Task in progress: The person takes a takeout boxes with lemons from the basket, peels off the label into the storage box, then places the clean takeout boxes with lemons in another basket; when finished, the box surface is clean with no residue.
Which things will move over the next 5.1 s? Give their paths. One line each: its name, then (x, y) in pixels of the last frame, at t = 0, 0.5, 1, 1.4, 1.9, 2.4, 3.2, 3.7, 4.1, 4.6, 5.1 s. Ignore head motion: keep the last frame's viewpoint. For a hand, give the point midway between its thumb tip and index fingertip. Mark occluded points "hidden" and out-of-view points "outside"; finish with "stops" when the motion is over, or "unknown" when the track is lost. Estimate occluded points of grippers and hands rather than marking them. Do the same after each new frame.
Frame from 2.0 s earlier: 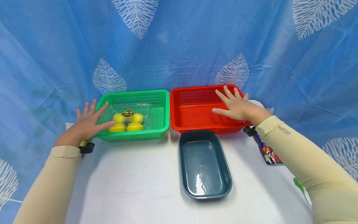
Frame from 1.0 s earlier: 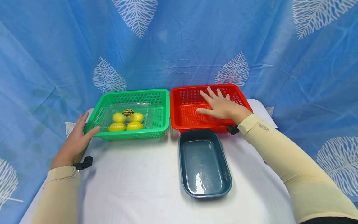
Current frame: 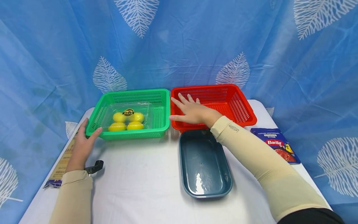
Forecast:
clear plastic takeout box with lemons: (127, 118) (127, 118) (127, 118) (127, 118) (127, 118) (127, 118) (126, 118) (126, 117) (126, 116) (127, 113) (128, 110)
black and yellow sticker label: (128, 112) (128, 112) (128, 112) (128, 112) (128, 112) (128, 112) (128, 112) (128, 112) (128, 111) (128, 107) (130, 104)

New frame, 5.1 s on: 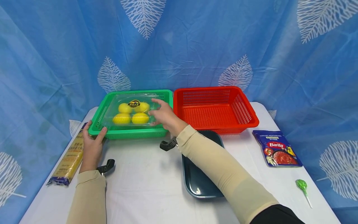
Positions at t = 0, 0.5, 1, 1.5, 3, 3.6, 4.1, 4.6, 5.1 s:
clear plastic takeout box with lemons: (132, 110) (132, 109) (131, 109) (130, 111) (133, 129) (136, 139) (136, 151) (141, 157) (143, 161)
black and yellow sticker label: (134, 103) (134, 102) (134, 101) (133, 103) (134, 119) (136, 129) (137, 140) (142, 146) (143, 152)
right hand: (150, 105) (152, 105) (152, 104) (153, 105) (159, 121) (162, 130) (164, 140) (167, 147) (167, 153)

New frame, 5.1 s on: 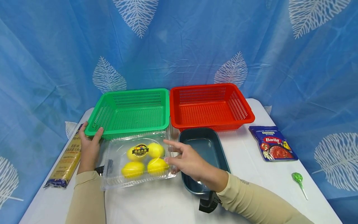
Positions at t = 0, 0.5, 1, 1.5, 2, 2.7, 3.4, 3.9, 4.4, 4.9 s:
right hand: (164, 151) (163, 154) (162, 155) (162, 159) stops

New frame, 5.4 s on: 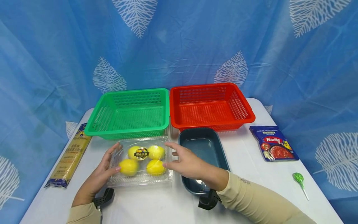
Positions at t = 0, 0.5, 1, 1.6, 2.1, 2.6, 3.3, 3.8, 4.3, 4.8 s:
right hand: (163, 153) (163, 145) (151, 148) (143, 149) stops

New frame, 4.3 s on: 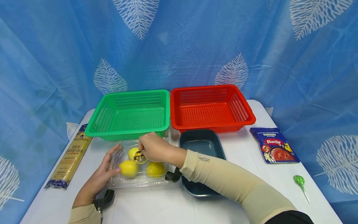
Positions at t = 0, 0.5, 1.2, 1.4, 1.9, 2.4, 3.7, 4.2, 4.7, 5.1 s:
black and yellow sticker label: (140, 157) (142, 156) (164, 145) (170, 143) (193, 152) (199, 154) stops
right hand: (142, 152) (144, 153) (166, 143) (174, 140) (195, 148) (200, 149) (214, 130) (226, 128) (233, 124) (236, 122)

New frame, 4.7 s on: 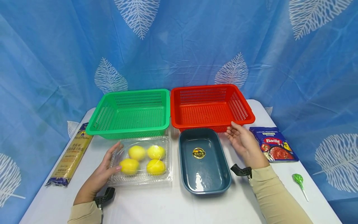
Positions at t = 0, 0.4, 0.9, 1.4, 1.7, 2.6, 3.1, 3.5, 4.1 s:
clear plastic takeout box with lemons: (142, 161) (142, 161) (143, 160) (143, 160) (145, 158) (145, 162) (143, 157) (147, 149) (154, 132)

